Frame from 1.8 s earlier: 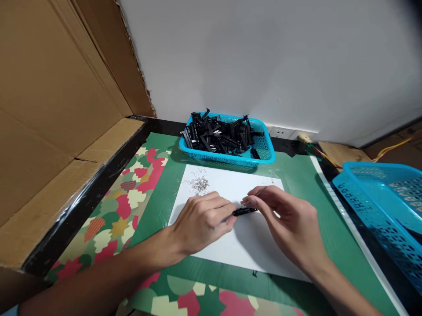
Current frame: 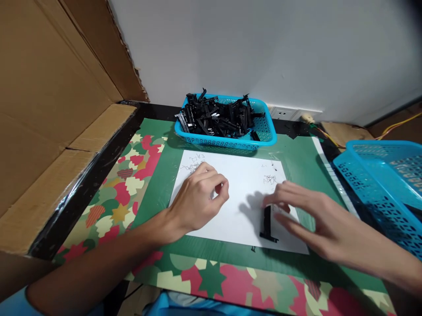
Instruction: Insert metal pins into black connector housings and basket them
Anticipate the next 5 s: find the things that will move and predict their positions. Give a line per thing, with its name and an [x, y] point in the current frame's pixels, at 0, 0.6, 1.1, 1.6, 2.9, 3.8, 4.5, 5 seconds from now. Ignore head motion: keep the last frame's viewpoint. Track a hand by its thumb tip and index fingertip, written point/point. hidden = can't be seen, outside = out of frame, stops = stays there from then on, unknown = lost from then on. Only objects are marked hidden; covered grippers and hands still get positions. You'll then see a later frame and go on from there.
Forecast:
black connector housing: [267, 222] [257, 189] [243, 187] [240, 188] [235, 190] [235, 193] [236, 192] [234, 164]
thin metal insertion tool: hidden hidden hidden hidden [253, 175] [246, 177] [248, 180] [233, 199]
left hand: [225, 185]/[227, 195] [249, 212]/[243, 182] [234, 191]/[237, 186] [227, 192]/[235, 190] [230, 195]/[234, 193] [230, 195]/[233, 195] [231, 195]/[232, 194] [226, 171]/[223, 163]
right hand: [275, 211]/[265, 210] [266, 187]/[260, 194] [255, 187]/[247, 189] [261, 178]/[254, 180] [246, 178]/[244, 185] [242, 180]/[238, 184] [242, 183]/[239, 192] [240, 204]/[227, 206]

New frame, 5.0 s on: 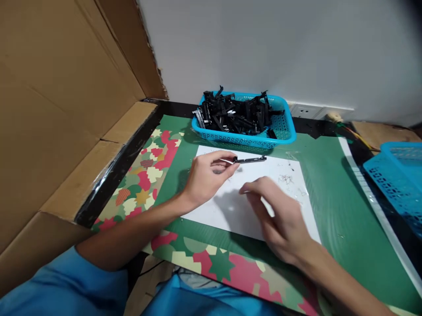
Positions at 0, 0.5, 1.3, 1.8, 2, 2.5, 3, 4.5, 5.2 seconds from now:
black connector housing: [249, 160] [240, 156] [243, 164] [244, 169] [245, 169] [247, 170] [245, 173] [248, 169] [252, 190]
thin metal insertion tool: [246, 192] [217, 209] [271, 169] [270, 170] [268, 174] [272, 172] [267, 178] [270, 190] [266, 183]
left hand: [240, 166]/[237, 158] [242, 162]/[235, 155] [252, 177]/[255, 175] [258, 186]/[254, 184] [257, 189]/[255, 184] [260, 192]/[257, 188] [257, 185]/[253, 192] [251, 185]/[256, 192] [234, 203]/[254, 196]
right hand: [253, 197]/[240, 198] [220, 206]/[216, 212] [261, 178]/[260, 177] [258, 175]/[258, 175] [259, 178]/[258, 178] [262, 175]/[262, 180] [254, 185]/[256, 190] [263, 188]/[258, 190] [264, 184]/[263, 194]

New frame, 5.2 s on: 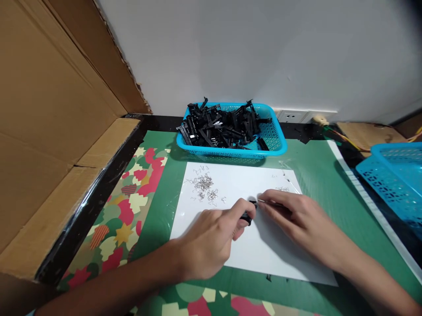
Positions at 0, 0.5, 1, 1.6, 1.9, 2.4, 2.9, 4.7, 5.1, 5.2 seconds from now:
black connector housing: [249, 212] [249, 211] [247, 211] [246, 210] [250, 211] [251, 215] [250, 215] hidden [240, 195] [244, 202]
thin metal insertion tool: [262, 202] [261, 201] [258, 205] [255, 206] [263, 198] [278, 183] [275, 188] hidden [301, 182] [307, 182]
left hand: [230, 229]/[252, 221] [232, 226]/[249, 221] [228, 229]/[248, 220] [245, 208]/[243, 218] [246, 209]/[243, 222] [242, 226]/[243, 227] [240, 226]/[243, 226] unknown
right hand: [261, 204]/[261, 214] [261, 203]/[262, 213] [260, 206]/[260, 214] [265, 209]/[267, 219] [283, 187]/[268, 185] [267, 186]/[263, 201] [264, 192]/[263, 206] unknown

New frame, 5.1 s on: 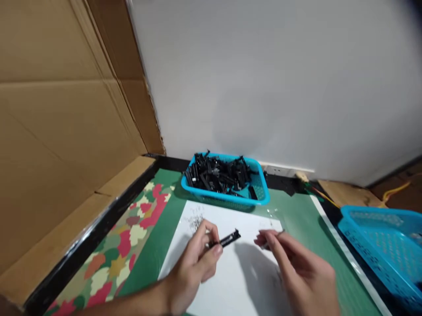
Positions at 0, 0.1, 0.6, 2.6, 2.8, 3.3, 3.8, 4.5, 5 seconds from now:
black connector housing: [226, 241] [228, 247] [235, 257] hidden hidden hidden hidden hidden hidden
black connector housing: hidden hidden hidden hidden hidden [213, 192] [236, 236] [223, 276] [220, 278]
thin metal insertion tool: [277, 235] [281, 236] hidden hidden hidden hidden [263, 246] [256, 256] [252, 265]
left hand: [222, 247]/[221, 250] [226, 254]/[222, 250] [232, 260]/[231, 247] [208, 189]/[213, 193] [207, 189]/[217, 191] [233, 203]/[229, 192] [232, 237]/[235, 229] [235, 246]/[238, 262] [242, 265]/[241, 276]
right hand: [268, 245]/[265, 247] [270, 241]/[265, 238] [290, 237]/[281, 238] [322, 296]/[317, 278] [269, 261]/[266, 260] [254, 260]/[253, 266] [267, 249]/[265, 256] [258, 258]/[256, 266] [248, 263]/[250, 273]

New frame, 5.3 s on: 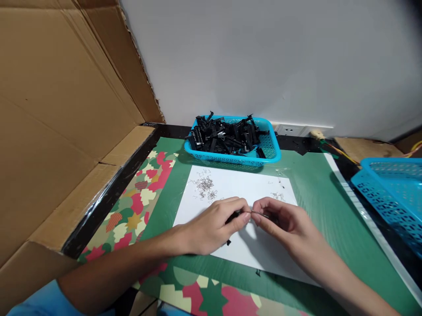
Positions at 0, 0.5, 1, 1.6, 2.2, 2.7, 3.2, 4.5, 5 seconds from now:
black connector housing: [231, 224] [248, 207] [253, 210] [257, 205] [259, 209] [256, 207] [264, 207] [242, 215] [242, 217]
thin metal insertion tool: [258, 213] hidden hidden [278, 252] [267, 242] hidden hidden hidden hidden
left hand: [252, 215]/[247, 226] [245, 198]/[256, 193] [259, 224]/[262, 205] [258, 227]/[262, 192] [255, 227]/[263, 203] [254, 219]/[262, 203] [254, 223]/[262, 203] [244, 218]/[246, 217] [244, 218]/[245, 220]
right hand: [250, 212]/[251, 219] [263, 207]/[265, 214] [264, 214]/[263, 217] [269, 227]/[259, 229] [277, 226]/[258, 227] [288, 218]/[266, 206] [288, 215]/[267, 212] [249, 201]/[255, 205] [247, 203]/[254, 212]

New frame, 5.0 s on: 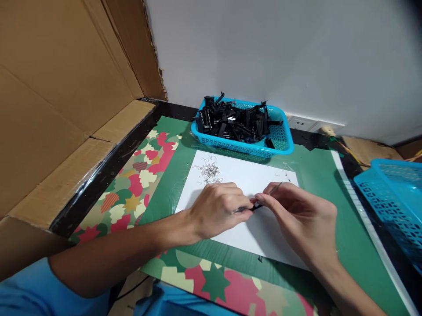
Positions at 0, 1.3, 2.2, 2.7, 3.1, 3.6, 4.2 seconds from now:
black connector housing: [251, 207] [261, 193] [260, 178] [257, 188] [259, 188] [261, 190] [257, 184]
left hand: [253, 208]/[253, 210] [259, 198]/[252, 192] [267, 194]/[259, 189] [265, 200]/[259, 200] [262, 205]/[265, 205] [263, 208]/[263, 210] [256, 203]/[260, 203]
right hand: [260, 194]/[266, 203] [320, 176]/[300, 170] [284, 186]/[279, 191] [279, 190]/[277, 194] [284, 195]/[279, 198] [268, 205]/[263, 197] [269, 196]/[266, 217]

